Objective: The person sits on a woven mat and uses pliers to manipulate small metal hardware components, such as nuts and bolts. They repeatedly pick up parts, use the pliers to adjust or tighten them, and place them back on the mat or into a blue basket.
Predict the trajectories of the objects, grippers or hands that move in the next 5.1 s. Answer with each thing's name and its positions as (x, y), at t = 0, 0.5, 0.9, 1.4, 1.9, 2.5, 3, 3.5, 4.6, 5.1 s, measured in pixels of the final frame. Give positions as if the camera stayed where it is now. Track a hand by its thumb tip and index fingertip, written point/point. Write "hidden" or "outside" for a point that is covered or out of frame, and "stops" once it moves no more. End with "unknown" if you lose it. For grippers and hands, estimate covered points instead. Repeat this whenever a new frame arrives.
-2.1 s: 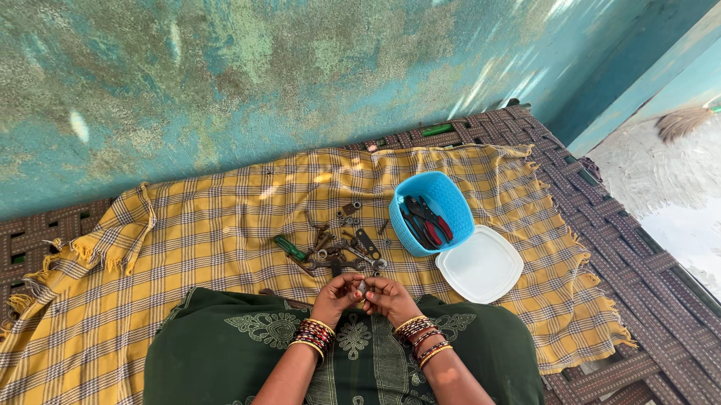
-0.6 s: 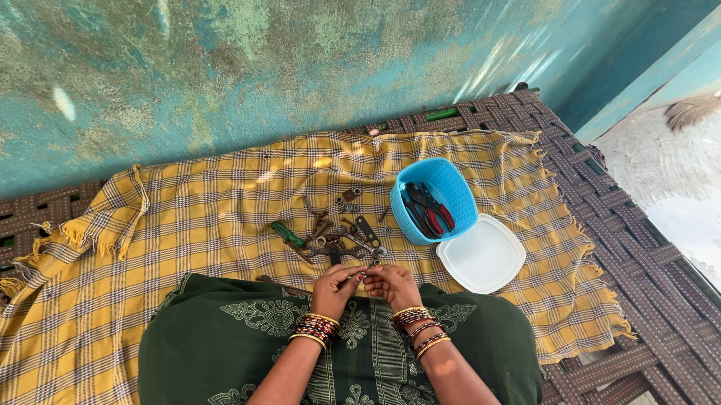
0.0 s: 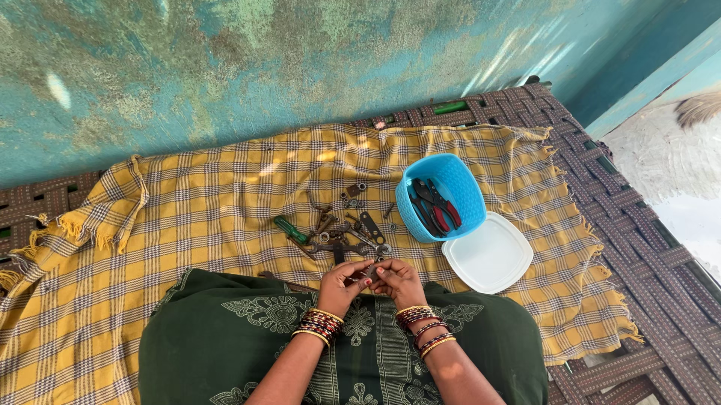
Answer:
right hand: (381, 268)/(375, 267) (379, 267)/(379, 278) (374, 276)/(378, 275) (374, 281)/(374, 273) (378, 279)/(372, 268) (382, 269)/(376, 268) (378, 268)/(375, 274) (370, 276)/(372, 276) (377, 268)/(370, 271) (374, 270)/(369, 269)

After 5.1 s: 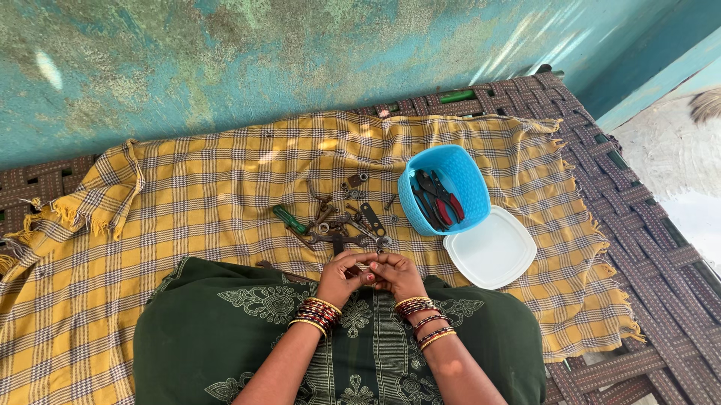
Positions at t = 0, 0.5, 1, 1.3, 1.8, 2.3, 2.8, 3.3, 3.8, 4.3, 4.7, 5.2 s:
right hand: (375, 262)/(371, 262) (377, 269)/(371, 262) (376, 263)/(375, 261) (383, 256)/(375, 265) (375, 267)/(372, 263) (380, 270)/(374, 261) (384, 264)/(376, 260) (380, 263)/(373, 263) (373, 272)/(369, 266) (375, 269)/(370, 265) (378, 258)/(377, 272) (370, 264)/(365, 276)

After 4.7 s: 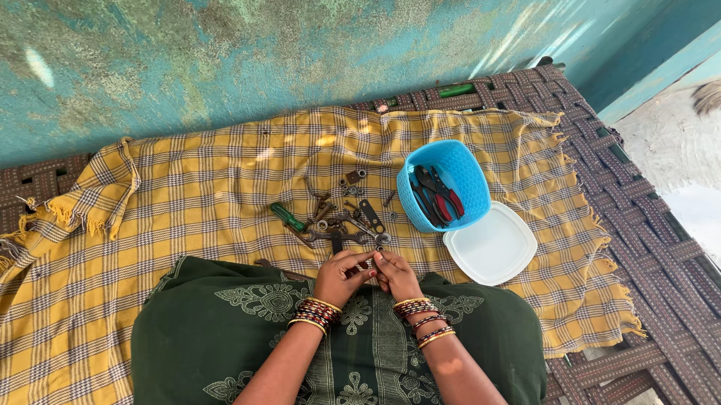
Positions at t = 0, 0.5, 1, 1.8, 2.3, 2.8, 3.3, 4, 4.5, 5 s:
rusty bolt with wide flat head: (371, 266) (365, 269) (366, 270) (367, 267) (381, 247) (449, 202) (429, 217) hidden hidden hidden
small silver nut: (379, 246) (379, 246) (379, 246) (379, 246) (379, 246) (379, 246) (379, 246) (379, 246) (371, 259) (375, 251)
left hand: (375, 274)/(373, 250) (375, 278)/(377, 251) (372, 278)/(376, 250) (362, 266)/(367, 253) (366, 268)/(366, 264) (367, 273)/(369, 267) (369, 270)/(371, 267) (364, 272)/(367, 268) (344, 262)/(346, 261) (349, 270)/(351, 268)
right hand: (377, 254)/(376, 269) (369, 260)/(365, 272) (371, 260)/(367, 272) (370, 266)/(361, 267) (390, 253)/(389, 255) (462, 202)/(470, 192) (438, 216)/(430, 206) (384, 230)/(382, 226) (373, 263)/(371, 254) (375, 266)/(378, 249)

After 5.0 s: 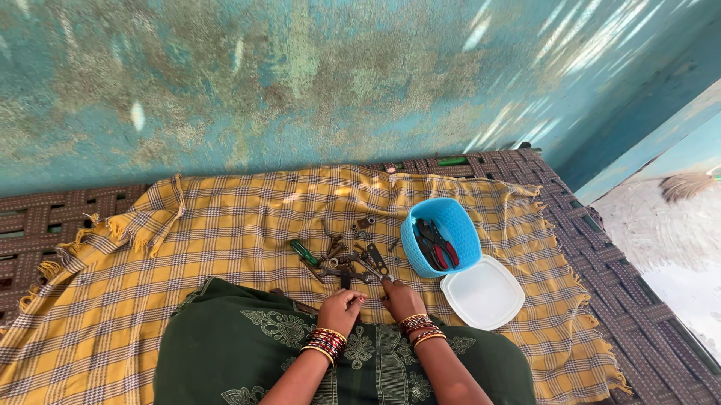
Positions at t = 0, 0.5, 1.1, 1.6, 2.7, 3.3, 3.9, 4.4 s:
small silver nut: (385, 282) (376, 276) (375, 263) stops
short dark bolt: (385, 286) (373, 279) (373, 265) stops
left hand: (362, 298)/(363, 297) (374, 289)/(375, 273) (374, 267)/(374, 260) stops
right hand: (383, 299)/(386, 284) (384, 274)/(381, 270) (383, 265)/(383, 266) (379, 267)/(384, 268) (381, 262)/(383, 266) (380, 264)/(384, 267) (375, 267)/(382, 272) (380, 263)/(384, 266)

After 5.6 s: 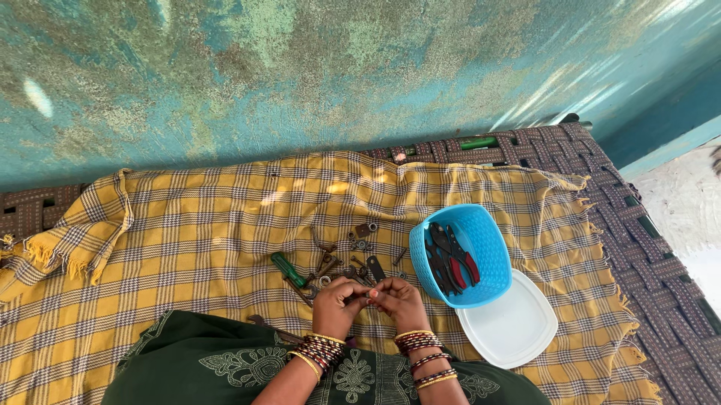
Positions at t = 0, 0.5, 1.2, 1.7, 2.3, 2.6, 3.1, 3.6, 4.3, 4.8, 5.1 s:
left hand: (369, 299)/(366, 291) (369, 294)/(373, 282) (369, 298)/(372, 281) (370, 298)/(373, 282) (369, 300)/(374, 283) (370, 299)/(372, 284) (370, 301)/(372, 285) (370, 298)/(373, 284) (371, 298)/(363, 293) (366, 288)/(363, 294) (360, 286)/(363, 293)

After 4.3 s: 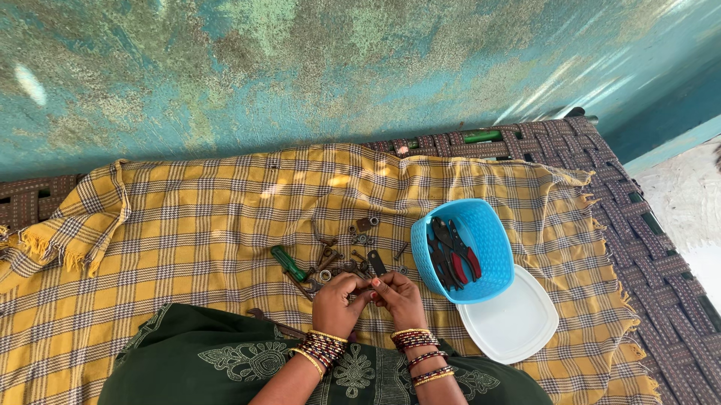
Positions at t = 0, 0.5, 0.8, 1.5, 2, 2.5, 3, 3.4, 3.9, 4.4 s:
short dark bolt: (372, 287) (371, 288) (369, 286) (386, 304) (398, 315) (381, 283) (373, 286) (372, 285) (375, 286) (378, 288)
left hand: (372, 293)/(365, 288) (367, 283)/(364, 289) (361, 281)/(364, 288) (356, 279)/(358, 285) (359, 282)/(358, 289) (362, 285)/(364, 289) (366, 289)/(366, 290) (367, 288)/(366, 290) (369, 292)/(366, 293) (373, 297)/(370, 291)
right hand: (377, 280)/(375, 285) (376, 281)/(374, 281) (375, 282)/(372, 282) (405, 307)/(406, 302) (392, 324)/(405, 315) (388, 282)/(386, 273) (374, 289)/(367, 279) (372, 288)/(370, 282) (377, 292)/(378, 276) (380, 294)/(380, 274)

